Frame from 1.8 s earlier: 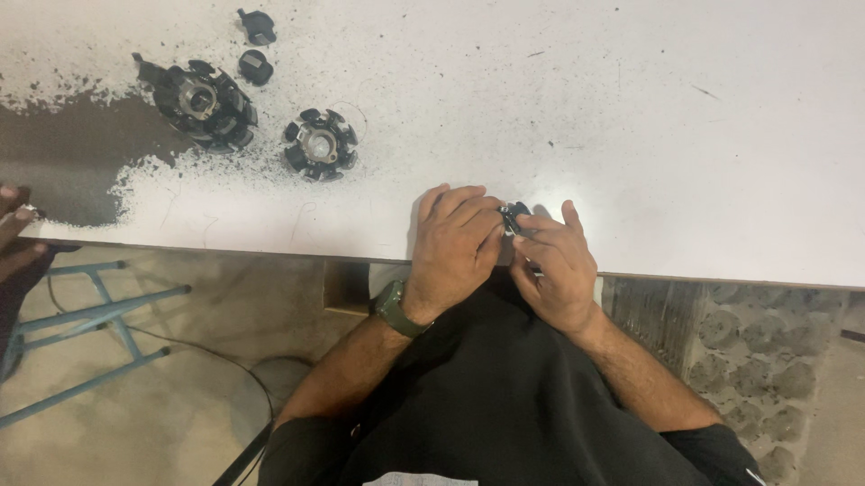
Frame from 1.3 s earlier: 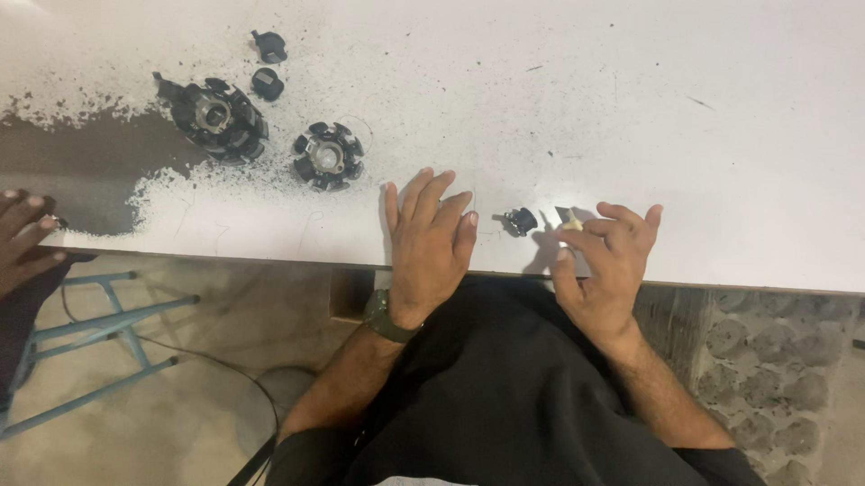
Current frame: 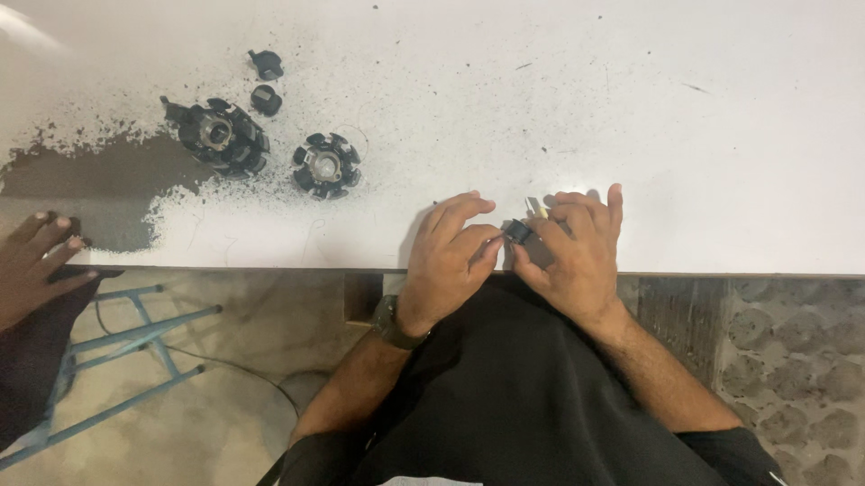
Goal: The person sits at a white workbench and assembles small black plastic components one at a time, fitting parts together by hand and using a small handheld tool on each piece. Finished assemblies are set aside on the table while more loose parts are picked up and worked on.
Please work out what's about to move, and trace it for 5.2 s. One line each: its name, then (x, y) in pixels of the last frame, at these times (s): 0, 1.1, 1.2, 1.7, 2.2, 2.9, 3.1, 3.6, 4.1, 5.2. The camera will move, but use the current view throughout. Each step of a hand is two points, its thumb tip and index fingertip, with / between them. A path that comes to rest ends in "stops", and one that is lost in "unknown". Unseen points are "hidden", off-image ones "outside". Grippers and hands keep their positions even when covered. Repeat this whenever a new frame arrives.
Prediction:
small blade tool with taped handle: (539, 209) (537, 211) (535, 212) (534, 212) (536, 207) (537, 204) (537, 204) (562, 219) (543, 262) (542, 262)
left hand: (498, 243)/(496, 233) (508, 240)/(508, 230) (508, 235)/(507, 227) (489, 239)/(488, 231) (477, 240)/(474, 222) (499, 242)/(499, 222) (499, 242)/(498, 225) (503, 239)/(504, 222) (504, 234)/(495, 228) (506, 237)/(499, 233)
right hand: (518, 251)/(529, 223) (516, 253)/(526, 225) (516, 253)/(527, 225) (515, 252)/(527, 228) (517, 248)/(530, 220) (524, 247)/(533, 218) (522, 244)/(532, 218) (552, 231)/(564, 215) (526, 249)/(535, 242) (527, 247)/(529, 244)

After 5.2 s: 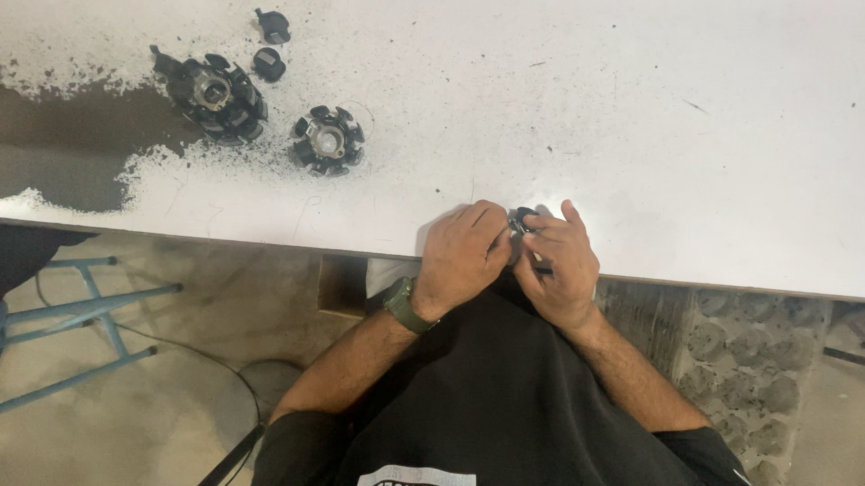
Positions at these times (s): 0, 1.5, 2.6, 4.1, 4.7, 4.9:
small black plastic bobbin: (522, 220) (484, 265) hidden hidden hidden hidden
small blade tool with taped handle: (538, 259) (493, 234) (734, 170) (738, 166) stops
small black plastic bobbin: (273, 26) (273, 26) (273, 26) (270, 26) (389, 76) (428, 92)
left hand: (507, 231)/(500, 226) (427, 205)/(423, 201) (428, 204)/(424, 202) (287, 87)/outside (462, 102)/(484, 63) (532, 163)/(557, 140)
right hand: (524, 244)/(529, 240) (488, 283)/(489, 252) (701, 194)/(719, 191) (708, 193)/(725, 182) (712, 190)/(727, 183) (715, 191)/(727, 185)

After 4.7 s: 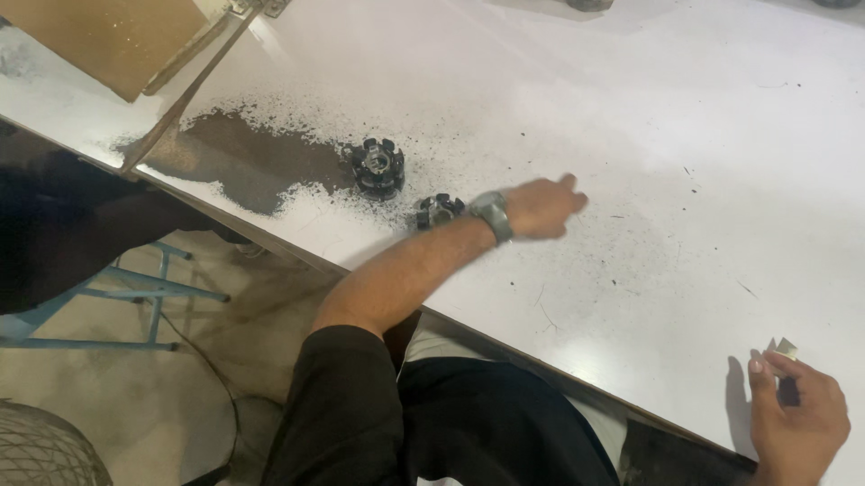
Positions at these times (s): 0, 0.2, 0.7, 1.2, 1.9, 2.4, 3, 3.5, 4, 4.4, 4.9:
small blade tool with taped handle: (784, 354) (785, 354) (780, 357) (779, 358) (782, 355) (619, 323) (587, 311) (608, 313) (573, 360) stops
small black plastic bobbin: (505, 190) (530, 209) (595, 260) stops
small black plastic bobbin: (354, 137) (354, 137) (354, 137) (354, 137) (562, 300) (565, 325) stops
left hand: (551, 224)/(576, 203) (595, 288)/(621, 278) (517, 361)/(522, 304) (527, 365)/(515, 339) (563, 312)/(563, 286) (570, 345)/(573, 301) (551, 337)/(553, 329) (542, 340)/(545, 316) (551, 340)/(551, 321) (553, 336)/(556, 325) (550, 336)/(548, 331)
right hand: (757, 368)/(772, 367) (760, 371)/(772, 368) (755, 376)/(769, 373) (755, 376)/(766, 368) (759, 372)/(767, 364) (585, 365)/(607, 331) (560, 338)/(578, 317) (564, 345)/(596, 324) (565, 359)/(578, 355) (566, 354)/(575, 349) (565, 353)/(574, 347)

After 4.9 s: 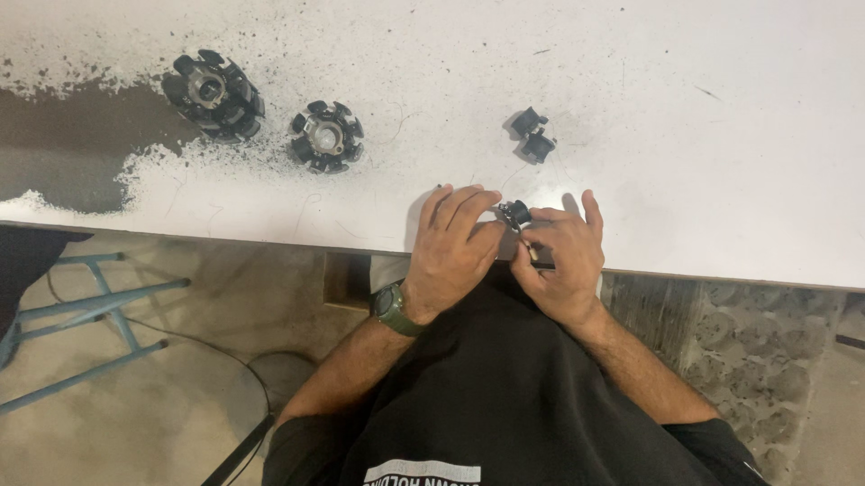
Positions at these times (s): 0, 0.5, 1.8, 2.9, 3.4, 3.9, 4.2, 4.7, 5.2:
left hand: (498, 232)/(495, 229) (506, 230)/(504, 219) (503, 230)/(500, 221) (497, 250)/(491, 244) (497, 246)/(495, 236) (495, 239)/(496, 226) (492, 239)/(495, 227) (488, 233)/(487, 229) (486, 233)/(485, 229)

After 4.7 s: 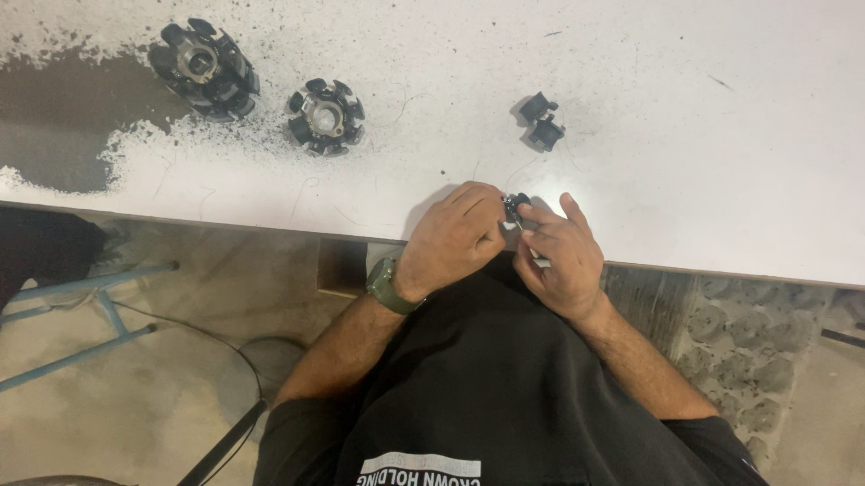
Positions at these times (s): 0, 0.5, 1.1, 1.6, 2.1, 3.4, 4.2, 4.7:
small blade tool with taped handle: (532, 251) (536, 248) (560, 204) (584, 183) (549, 185) (546, 190) (540, 192) (539, 192)
left hand: (492, 222)/(491, 219) (490, 222)/(490, 219) (447, 192)/(445, 195) (416, 182)/(411, 156) (499, 216)/(509, 196) (509, 223)/(512, 213) (489, 202)/(489, 196) (482, 205)/(482, 202)
right hand: (524, 236)/(530, 239) (524, 234)/(531, 235) (563, 223)/(555, 224) (550, 218)/(565, 191) (523, 223)/(535, 199) (521, 229)/(533, 202) (517, 231)/(525, 205) (514, 229)/(525, 207)

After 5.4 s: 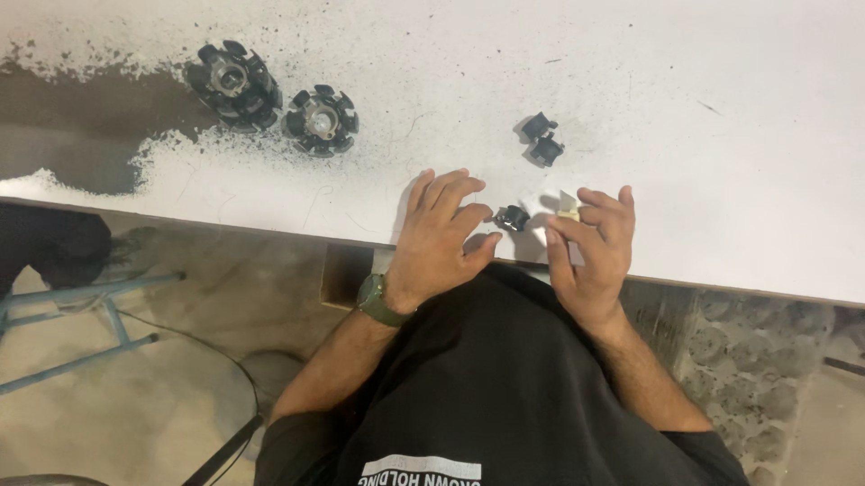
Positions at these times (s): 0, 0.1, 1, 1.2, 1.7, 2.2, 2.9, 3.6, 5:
small blade tool with taped handle: (569, 209) (556, 217) (536, 252) (537, 253) (535, 252) (538, 244) (538, 249) (540, 252) (798, 184)
small black plastic bobbin: (512, 217) (512, 217) (519, 219) (518, 219) (520, 219) (520, 219) (522, 221) (523, 219) outside
left hand: (492, 239)/(484, 219) (494, 237)/(486, 221) (502, 232)/(501, 219) (502, 232)/(501, 220) (501, 232)/(502, 220) (501, 231)/(504, 219) (502, 236)/(506, 225) (502, 236)/(506, 225) (482, 212)/(481, 210)
right hand: (549, 226)/(551, 216) (544, 234)/(550, 223) (524, 246)/(529, 239) (524, 244)/(530, 237) (524, 242)/(526, 238) (528, 240)/(536, 233) (527, 244)/(536, 240) (529, 244)/(534, 240) (747, 188)/(778, 178)

